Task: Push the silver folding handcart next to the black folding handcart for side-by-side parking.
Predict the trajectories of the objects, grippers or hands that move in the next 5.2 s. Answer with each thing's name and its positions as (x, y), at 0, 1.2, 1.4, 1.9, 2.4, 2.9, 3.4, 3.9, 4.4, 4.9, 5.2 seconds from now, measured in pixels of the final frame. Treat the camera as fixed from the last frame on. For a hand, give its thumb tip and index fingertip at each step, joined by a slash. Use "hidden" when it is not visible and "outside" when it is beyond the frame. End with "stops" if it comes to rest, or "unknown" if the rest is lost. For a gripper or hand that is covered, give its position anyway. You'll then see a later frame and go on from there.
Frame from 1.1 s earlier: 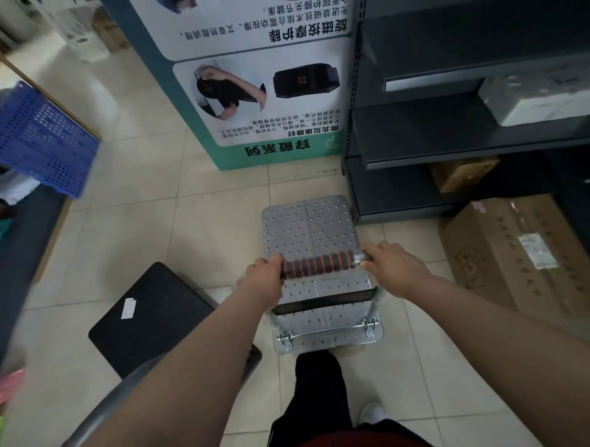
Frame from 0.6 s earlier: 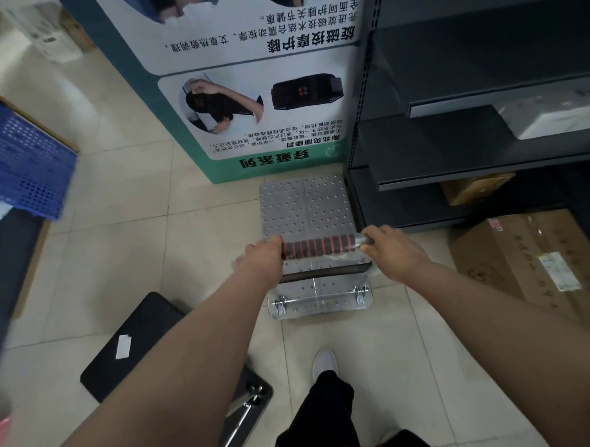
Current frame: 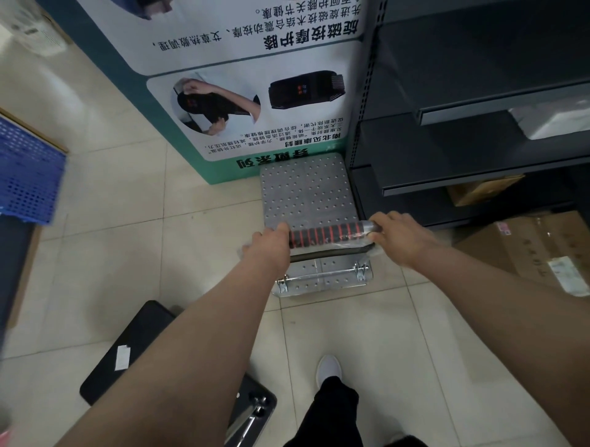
black folding handcart: (143, 355) (143, 355) outside outside outside outside outside (73, 391) (105, 306) (129, 260) (125, 260)
left hand: (280, 248)/(282, 236) outside outside outside outside outside outside (10, 441)/(16, 418) (43, 342)/(48, 329) (58, 295)/(65, 284) (60, 289)/(67, 276)
right hand: (371, 230)/(371, 225) outside/(291, 444) outside outside outside outside outside/(173, 424) (110, 391)/(117, 370) (131, 312)/(137, 296) (144, 271)/(150, 257) (146, 268)/(151, 254)

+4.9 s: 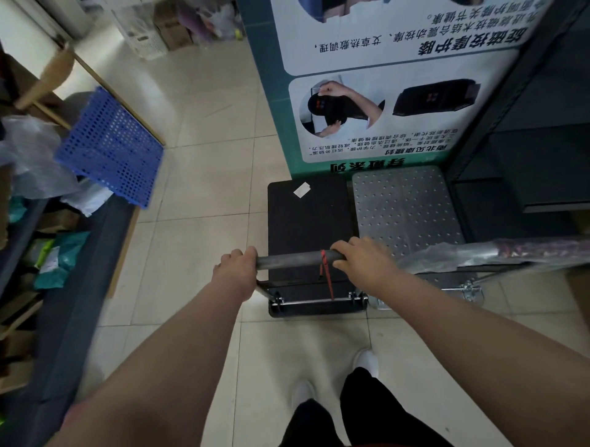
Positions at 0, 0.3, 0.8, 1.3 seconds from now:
black folding handcart: (313, 246) (310, 246) (298, 247) (287, 266)
left hand: (246, 271)/(250, 261) (248, 265)/(252, 254) (249, 261)/(252, 248) (268, 257)/(268, 237)

